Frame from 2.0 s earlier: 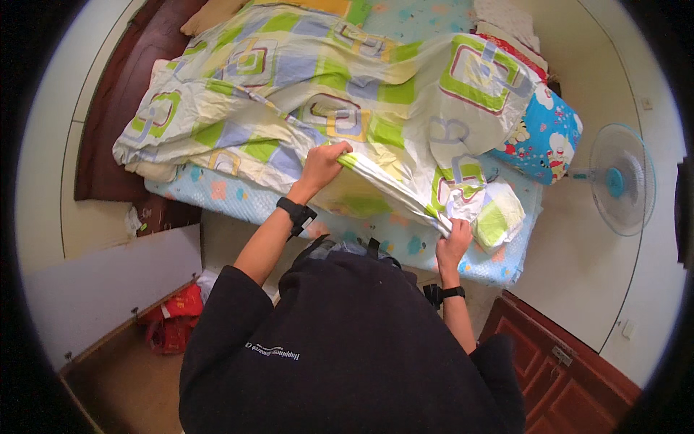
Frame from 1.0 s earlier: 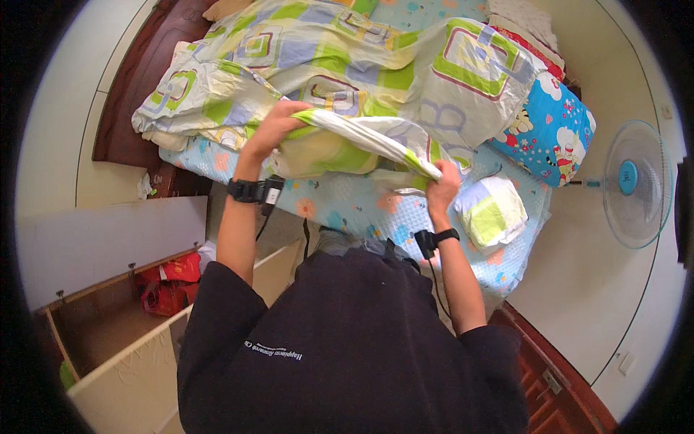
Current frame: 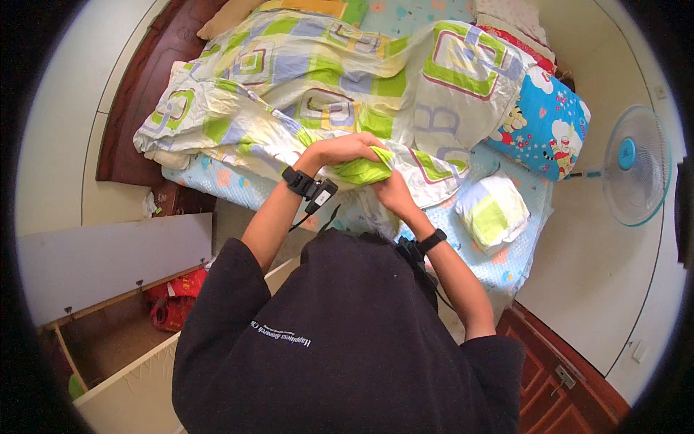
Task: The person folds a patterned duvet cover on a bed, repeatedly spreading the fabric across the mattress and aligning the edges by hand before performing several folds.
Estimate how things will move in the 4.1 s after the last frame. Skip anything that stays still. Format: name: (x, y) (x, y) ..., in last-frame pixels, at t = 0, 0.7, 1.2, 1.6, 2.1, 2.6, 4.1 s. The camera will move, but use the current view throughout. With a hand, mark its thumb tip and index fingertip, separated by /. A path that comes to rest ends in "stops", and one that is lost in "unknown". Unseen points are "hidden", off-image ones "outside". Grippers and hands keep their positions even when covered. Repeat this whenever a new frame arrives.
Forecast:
left hand: (374, 159)/(384, 156) (292, 127)/(301, 127) (292, 133)/(293, 137) (298, 151)/(300, 155) (298, 130)/(298, 130) (299, 175)/(297, 179) (284, 165)/(281, 163)
right hand: (378, 179)/(376, 164) (473, 229)/(474, 221) (441, 257)/(443, 252) (448, 274)/(449, 262) (439, 214)/(446, 200) (485, 72)/(485, 79) (450, 256)/(454, 245)

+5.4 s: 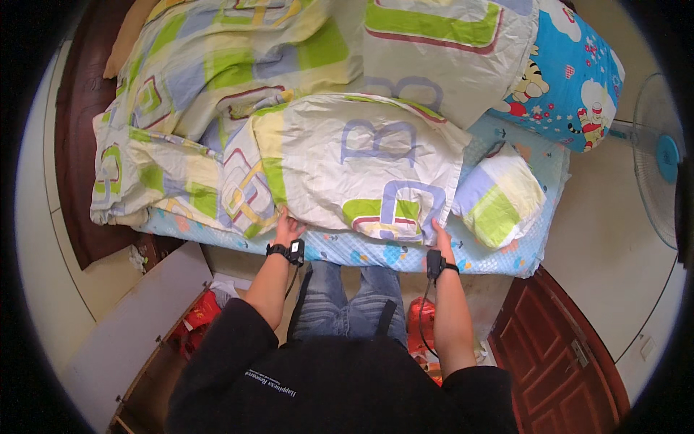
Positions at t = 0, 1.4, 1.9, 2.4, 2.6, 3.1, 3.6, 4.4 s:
green, white and lavender patterned duvet cover: (298, 109) (297, 131) (306, 106) (334, 97) (344, 109) (350, 122) (338, 131) (364, 128)
left hand: (284, 208)/(291, 211) (316, 214)/(305, 192) (359, 198)/(351, 167) (352, 189)/(345, 166) (353, 183)/(345, 172) (364, 177)/(351, 175) (378, 186)/(364, 189) (344, 145)/(341, 158)
right hand: (432, 218)/(433, 223) (487, 170)/(504, 159) (524, 26)/(535, 34) (562, 34)/(581, 32) (462, 182)/(480, 161) (431, 241)/(458, 234) (418, 220)/(440, 205) (538, 225)/(542, 220)

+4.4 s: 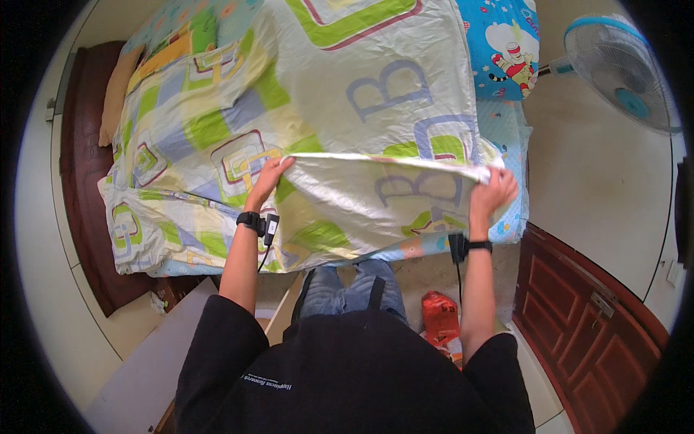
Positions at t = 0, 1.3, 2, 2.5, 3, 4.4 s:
green, white and lavender patterned duvet cover: (298, 141) (276, 160) (277, 162) (265, 154) (251, 153) (225, 161)
left hand: (291, 159)/(294, 170) (279, 235)/(271, 227) (263, 224)/(262, 214) (222, 171)/(214, 160) (233, 204)/(217, 199) (181, 200)/(185, 201)
right hand: (488, 176)/(489, 169) (521, 171)/(528, 166) (368, 133)/(364, 121) (393, 106)/(395, 93) (288, 186)/(297, 151) (292, 183)/(300, 149)

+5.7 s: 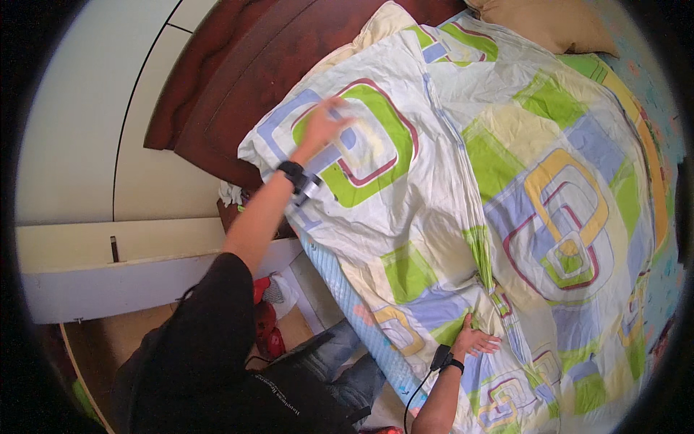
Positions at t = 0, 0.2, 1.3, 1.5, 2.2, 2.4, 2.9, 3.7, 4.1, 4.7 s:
green, white and lavender patterned duvet cover: (477, 222) (483, 217) (502, 262) (498, 271) (496, 275) (495, 269) (497, 263) (539, 303) (569, 366) (569, 366)
left hand: (364, 138)/(363, 121) (317, 111)/(309, 108) (253, 144)/(252, 138) (259, 143)/(259, 143) (309, 201)/(316, 182) (388, 304)/(417, 306) (440, 287)/(453, 280) (430, 269)/(444, 259) (420, 318)/(421, 315) (485, 406)/(485, 400)
right hand: (468, 314)/(499, 340) (473, 317)/(503, 342) (440, 374)/(439, 396) (447, 377)/(436, 376) (461, 404)/(460, 407) (500, 385)/(497, 385) (530, 361)/(527, 358) outside (341, 410)/(338, 406) (346, 419)/(341, 417)

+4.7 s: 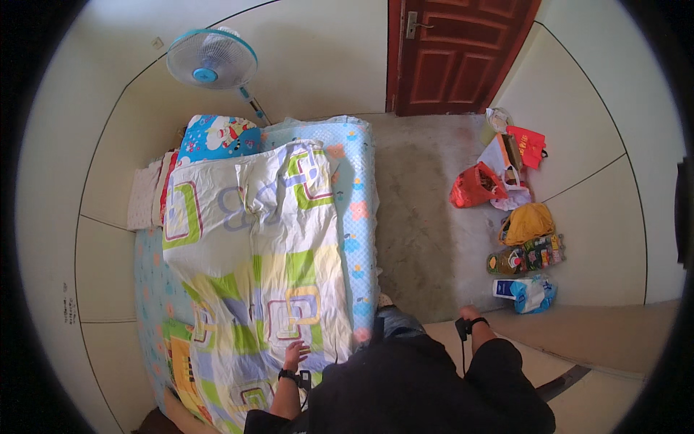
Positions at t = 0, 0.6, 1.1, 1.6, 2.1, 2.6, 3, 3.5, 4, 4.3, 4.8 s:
left hand: (300, 344)/(303, 341) (323, 296)/(326, 295) (351, 173)/(354, 175) (387, 118)/(389, 122) (420, 85)/(421, 88) (432, 77)/(431, 81) (434, 84)/(434, 88) (455, 97)/(453, 99) (469, 145)/(467, 147) (476, 185)/(473, 186) (475, 240)/(472, 239)
right hand: (459, 311)/(461, 317) (471, 289)/(472, 293) (483, 198)/(481, 200) (478, 200)/(474, 201) (485, 175)/(481, 176) (504, 170)/(499, 171) (495, 163)/(490, 164) (394, 163)/(391, 161) (362, 171)/(363, 171) (348, 190)/(349, 191) (362, 186)/(362, 186)

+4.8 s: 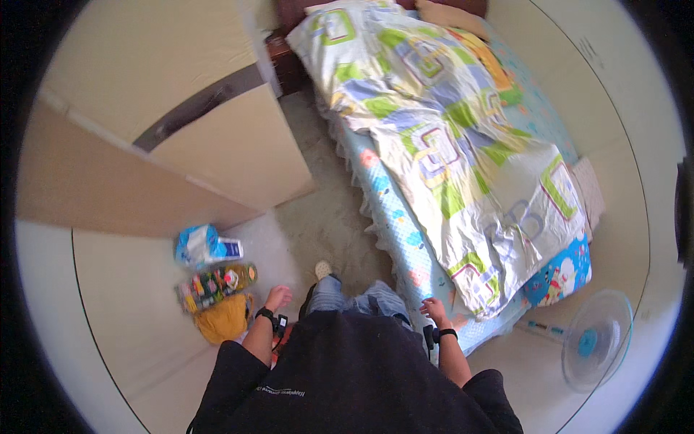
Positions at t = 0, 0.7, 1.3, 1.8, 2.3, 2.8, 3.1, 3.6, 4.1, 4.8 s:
green, white and lavender patterned duvet cover: (450, 146) (450, 146) (474, 163) (496, 172) (495, 171) (489, 168) (486, 163) (489, 163) (496, 173) (500, 166)
left hand: (285, 289)/(289, 288) (345, 206)/(344, 209) (389, 180)/(376, 192) (385, 173)/(383, 181) (367, 201)/(365, 203) (482, 214)/(471, 219) (484, 216)/(479, 220) (532, 190)/(530, 186) (552, 156)/(545, 151) (564, 151)/(564, 147)
right hand: (424, 300)/(422, 301) (425, 311)/(422, 313) (443, 334)/(434, 340) (484, 324)/(480, 327) (472, 346)/(472, 357) (519, 256)/(514, 264) (524, 277)/(522, 278) (560, 220)/(577, 228) (549, 219)/(568, 228) unknown

